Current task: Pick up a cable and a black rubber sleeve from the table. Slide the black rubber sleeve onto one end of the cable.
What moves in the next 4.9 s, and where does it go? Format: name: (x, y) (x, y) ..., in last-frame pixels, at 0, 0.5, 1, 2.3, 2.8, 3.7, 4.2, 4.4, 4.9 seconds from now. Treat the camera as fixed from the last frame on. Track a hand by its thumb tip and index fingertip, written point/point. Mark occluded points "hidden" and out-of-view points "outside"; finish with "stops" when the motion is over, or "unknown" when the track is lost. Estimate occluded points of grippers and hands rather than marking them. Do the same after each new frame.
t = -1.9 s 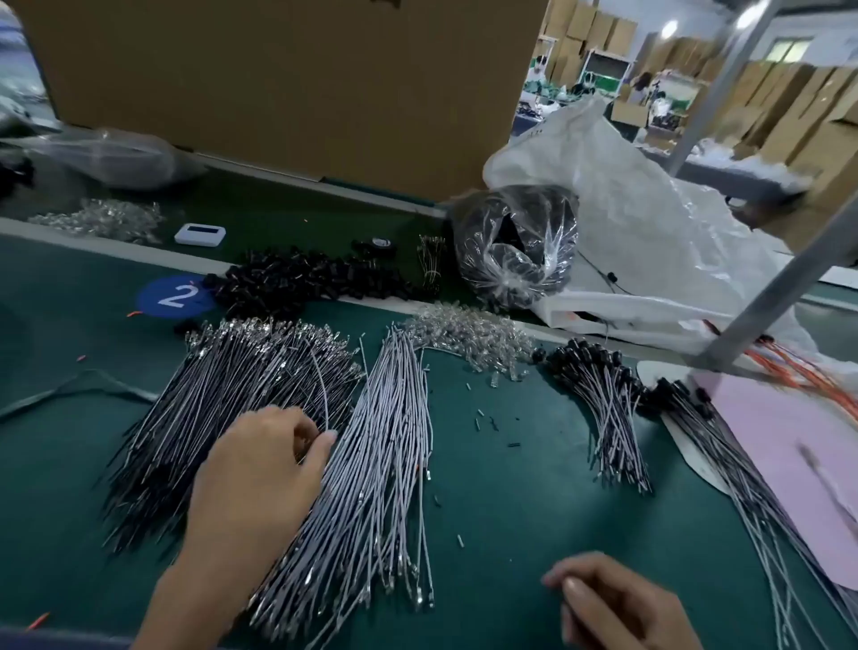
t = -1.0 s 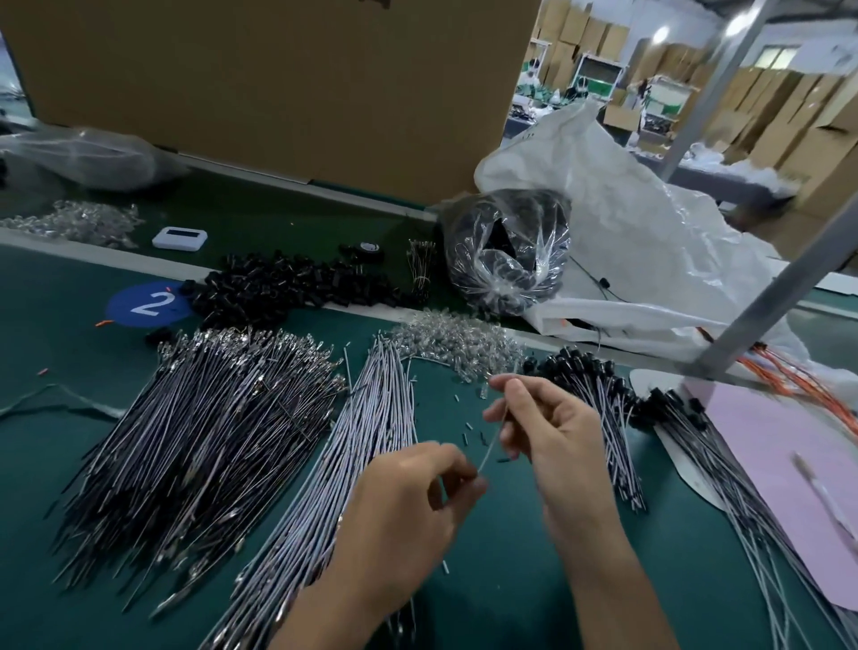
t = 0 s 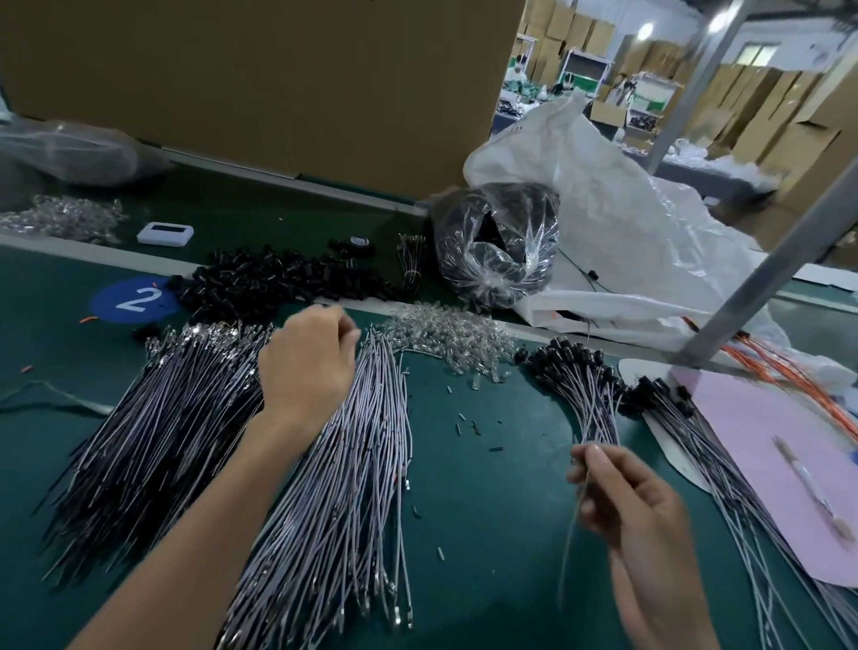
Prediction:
light grey cable: (578, 507) (526, 374) (451, 379) (443, 378) (441, 375) (462, 369) (457, 368) stops
black cable: (335, 335) (468, 376) (440, 371) (441, 382) (438, 378) (458, 374) (452, 376) (449, 377) (445, 379)
black rubber sleeve: hidden hidden hidden hidden (302, 265) (408, 349) (398, 348) (400, 354) (402, 356)
left hand: (353, 322)/(349, 326) (427, 329)/(429, 320) (435, 367)/(431, 358) (304, 313)/(323, 289) (296, 296)/(304, 282) (407, 354)/(414, 338) (395, 338)/(400, 331) (397, 356)/(400, 340) (396, 367)/(396, 345)
right hand: (589, 459)/(567, 456) (506, 344)/(506, 338) (441, 374)/(440, 371) (449, 388)/(448, 384) (445, 383)/(444, 381) (464, 373)/(464, 374) (458, 375)/(458, 378) (454, 377)/(454, 380) (449, 378)/(450, 383)

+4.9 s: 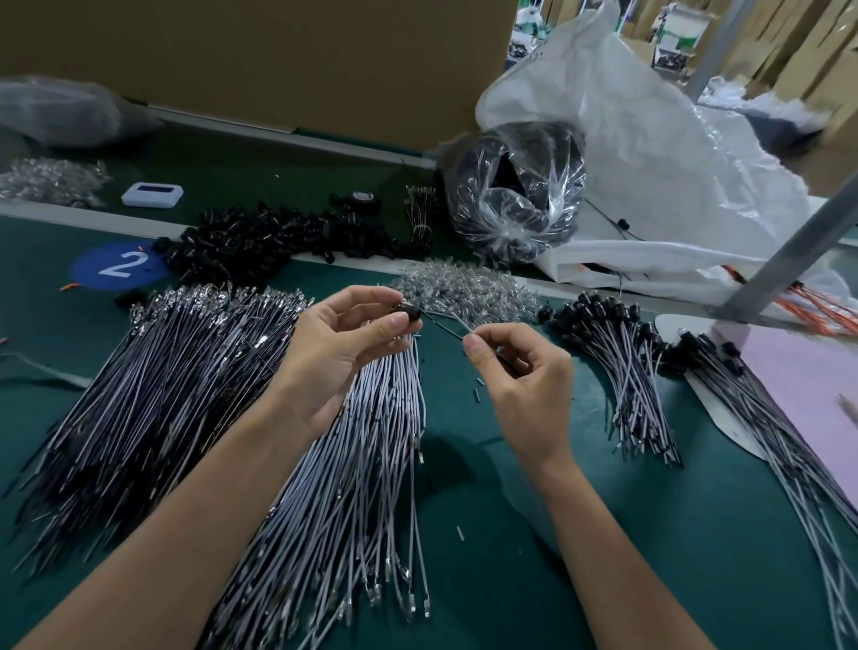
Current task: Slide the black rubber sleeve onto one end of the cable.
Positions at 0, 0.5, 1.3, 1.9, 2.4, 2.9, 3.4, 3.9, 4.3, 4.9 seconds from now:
light grey cable: (468, 328) (473, 328) (475, 329) (454, 337) (471, 334) (460, 347) (467, 348) (466, 354) (475, 363) (471, 354)
black cable: (461, 338) (465, 338) (468, 337) (465, 352) (466, 328) (476, 333) (504, 367) (503, 376) (496, 377) (476, 358)
black rubber sleeve: (410, 312) (409, 312) (413, 323) (436, 342) (410, 318) (416, 321) (435, 339) (439, 347) (445, 356) (450, 351)
left hand: (404, 325)/(403, 300) (404, 325)/(402, 299) (416, 337)/(412, 309) (436, 354)/(434, 330) (402, 322)/(403, 310) (410, 325)/(409, 312) (426, 342)/(428, 329) (427, 342)/(434, 334) (437, 353)/(438, 341) (425, 333)/(429, 332)
right hand: (465, 336)/(466, 342) (470, 337)/(470, 342) (475, 335)/(474, 340) (452, 342)/(453, 344) (476, 343)/(478, 342) (464, 351)/(466, 350) (464, 348)/(466, 346) (459, 357)/(465, 344) (462, 355)/(462, 355) (455, 359)/(459, 345)

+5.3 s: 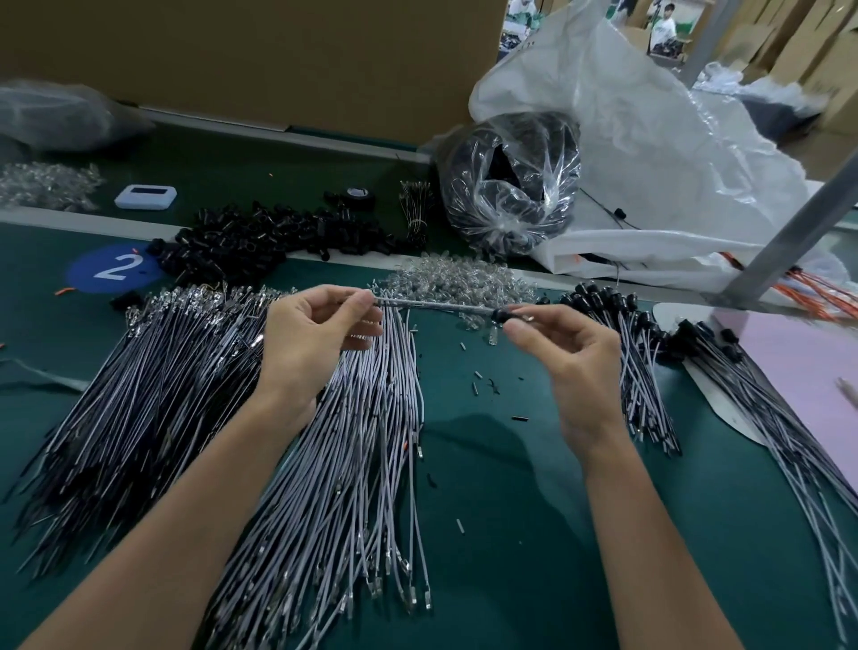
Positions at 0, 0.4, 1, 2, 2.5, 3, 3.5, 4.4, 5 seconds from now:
light grey cable: (449, 307) (540, 405) (480, 389) (473, 380) (501, 381) (560, 380) (542, 386) (529, 376) (530, 371)
black cable: (449, 310) (535, 408) (481, 400) (479, 393) (505, 388) (561, 385) (546, 387) (539, 392) (538, 384)
black rubber sleeve: (503, 316) (505, 311) (446, 309) (450, 321) (476, 310) (547, 311) (541, 317) (510, 339) (518, 333)
left hand: (371, 299)/(376, 302) (447, 320)/(459, 307) (459, 316)/(456, 310) (453, 332)/(453, 306) (481, 324)/(479, 309) (555, 314)/(554, 310) (542, 320)/(544, 315) (497, 304)/(500, 294) (489, 298)/(500, 295)
right hand: (505, 327)/(511, 315) (512, 316)/(502, 299) (445, 357)/(445, 357) (446, 345)/(454, 345) (474, 340)/(473, 340) (542, 342)/(537, 336) (529, 344)/(527, 338) (506, 359)/(516, 346) (513, 349)/(517, 350)

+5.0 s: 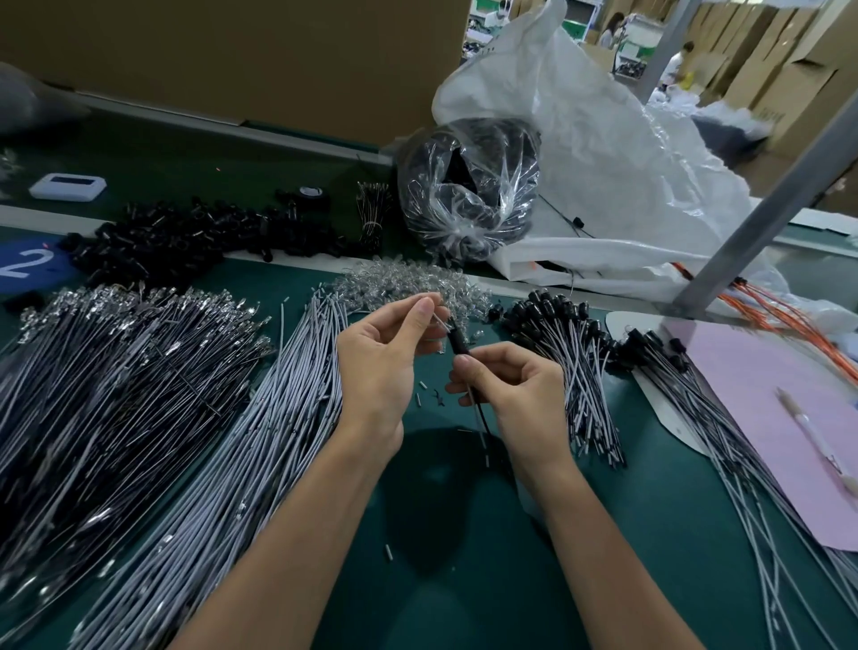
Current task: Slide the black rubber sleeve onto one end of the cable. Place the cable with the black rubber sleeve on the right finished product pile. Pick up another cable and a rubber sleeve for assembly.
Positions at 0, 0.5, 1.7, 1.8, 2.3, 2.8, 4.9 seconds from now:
light grey cable: (469, 382) (467, 395) (426, 375) (417, 366) (429, 399) (442, 419) (450, 419)
black cable: (477, 395) (491, 417) (455, 385) (464, 409) (753, 366) (642, 279) hidden
black rubber sleeve: (459, 342) (456, 341) (392, 320) (385, 322) (418, 338) (438, 356) (442, 364)
left hand: (428, 305)/(440, 302) (453, 328)/(448, 319) (382, 311)/(376, 306) (373, 312)/(370, 307) (411, 324)/(409, 317) (432, 341)/(433, 333) (431, 346)/(431, 341)
right hand: (452, 359)/(458, 360) (457, 356)/(449, 358) (463, 395)/(450, 389) (468, 419)/(457, 409) (735, 352)/(725, 340) (661, 281)/(643, 276) (343, 163)/(333, 165)

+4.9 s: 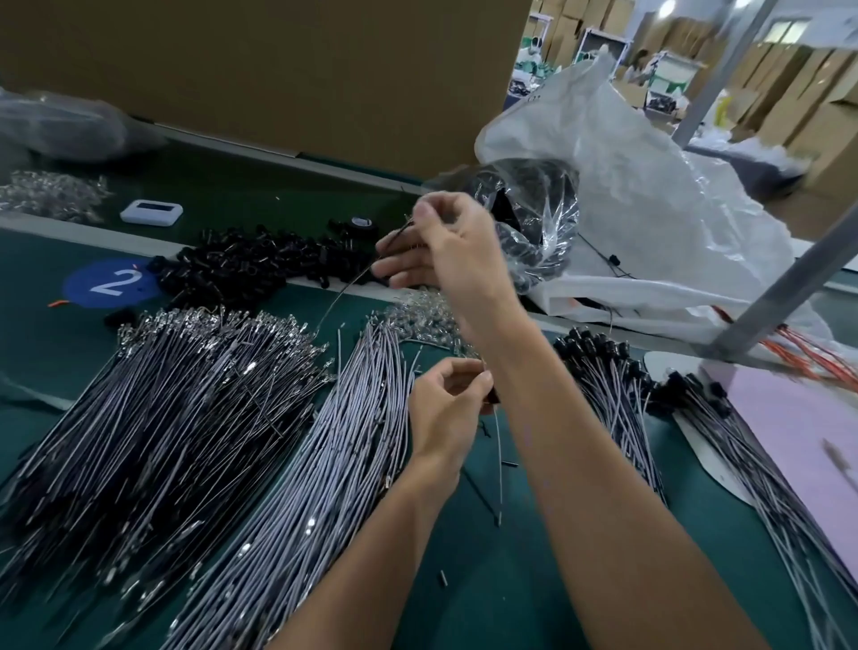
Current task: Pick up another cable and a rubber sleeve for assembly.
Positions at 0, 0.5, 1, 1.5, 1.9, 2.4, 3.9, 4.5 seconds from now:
light grey cable: (499, 449) (508, 454) (502, 450) (493, 441) (496, 449) (515, 467) (496, 453) (495, 454)
black rubber sleeve: (492, 394) (508, 392) (502, 390) (492, 385) (500, 391) (528, 405) (523, 411) (521, 406)
black cable: (373, 265) (632, 327) (514, 399) (529, 418) (558, 410) (613, 326) (562, 328) (566, 345)
left hand: (482, 376)/(482, 372) (501, 378)/(502, 371) (496, 373)/(498, 367) (490, 366)/(492, 362) (497, 373)/(497, 367) (530, 385)/(532, 377) (535, 391)/(536, 386) (525, 391)/(525, 387)
right hand: (421, 208)/(412, 209) (665, 291)/(665, 288) (519, 396)/(561, 438) (502, 428)/(542, 456) (552, 393)/(551, 390) (576, 351)/(579, 345) (535, 370)/(539, 368) (530, 380)/(532, 377)

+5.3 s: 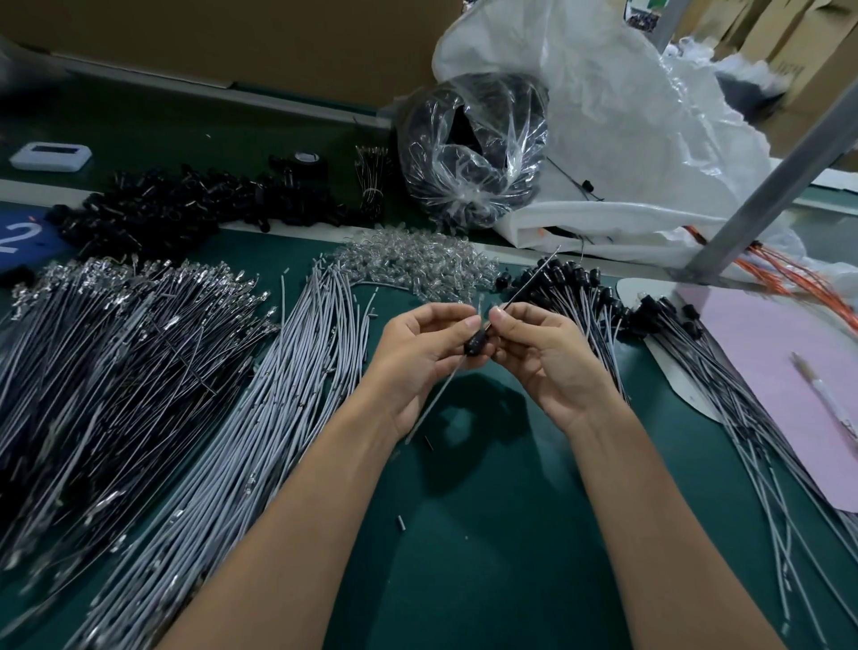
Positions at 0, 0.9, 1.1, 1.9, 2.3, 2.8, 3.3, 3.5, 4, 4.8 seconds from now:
light grey cable: (442, 389) (453, 330) (453, 334) (458, 342) (482, 363) (475, 370) (478, 360) (485, 364) stops
black rubber sleeve: (476, 342) (488, 314) (490, 318) (503, 321) (467, 297) (436, 281) (440, 280) (446, 282) (474, 319) (469, 309)
black cable: (523, 284) (571, 296) (570, 296) (570, 289) (476, 339) (461, 358) (464, 353) (469, 357) (496, 381) (503, 396)
left hand: (480, 321)/(476, 314) (493, 321)/(478, 305) (496, 330)/(482, 310) (505, 333)/(494, 316) (481, 313)/(474, 301) (444, 291)/(432, 280) (452, 292)/(450, 281) (462, 294)/(456, 284) (479, 296)/(470, 286) (443, 290)/(454, 276)
right hand: (492, 316)/(493, 317) (506, 304)/(516, 300) (497, 312)/(507, 308) (540, 278)/(502, 274) (483, 311)/(485, 292) (456, 380)/(456, 392) (458, 364)/(457, 379) (467, 353)/(452, 364) (464, 335)/(453, 341) (476, 323)/(453, 339)

